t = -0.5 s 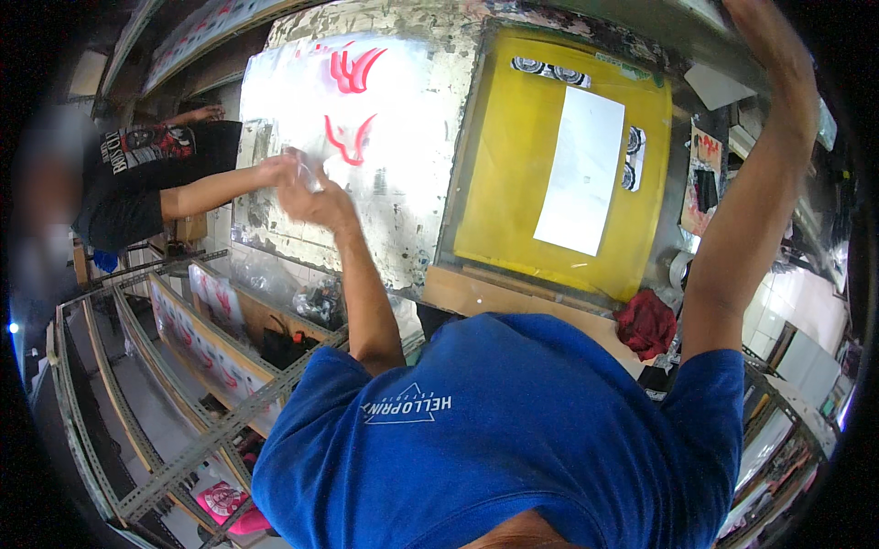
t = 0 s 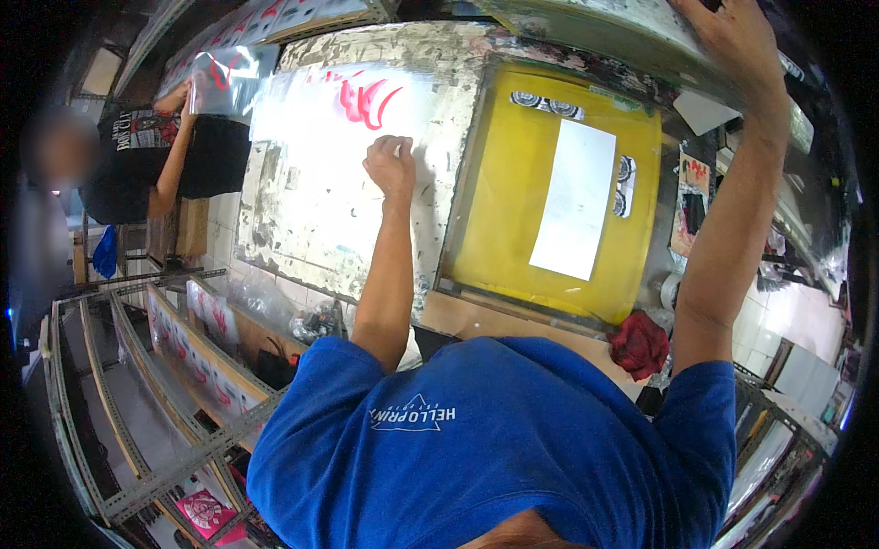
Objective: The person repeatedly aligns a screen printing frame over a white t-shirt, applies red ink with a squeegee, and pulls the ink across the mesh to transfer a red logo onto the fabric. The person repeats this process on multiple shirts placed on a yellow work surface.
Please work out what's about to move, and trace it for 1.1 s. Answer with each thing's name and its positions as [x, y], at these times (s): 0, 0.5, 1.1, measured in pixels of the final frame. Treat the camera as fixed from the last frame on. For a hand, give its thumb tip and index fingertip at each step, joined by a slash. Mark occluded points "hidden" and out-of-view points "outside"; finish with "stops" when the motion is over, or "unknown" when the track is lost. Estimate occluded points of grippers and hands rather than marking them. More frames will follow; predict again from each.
clear plastic sheet with red logo: [376, 110] [527, 168] [533, 148]
left hand: [415, 144]/[411, 142] [550, 209]/[551, 179] [563, 190]/[560, 156]

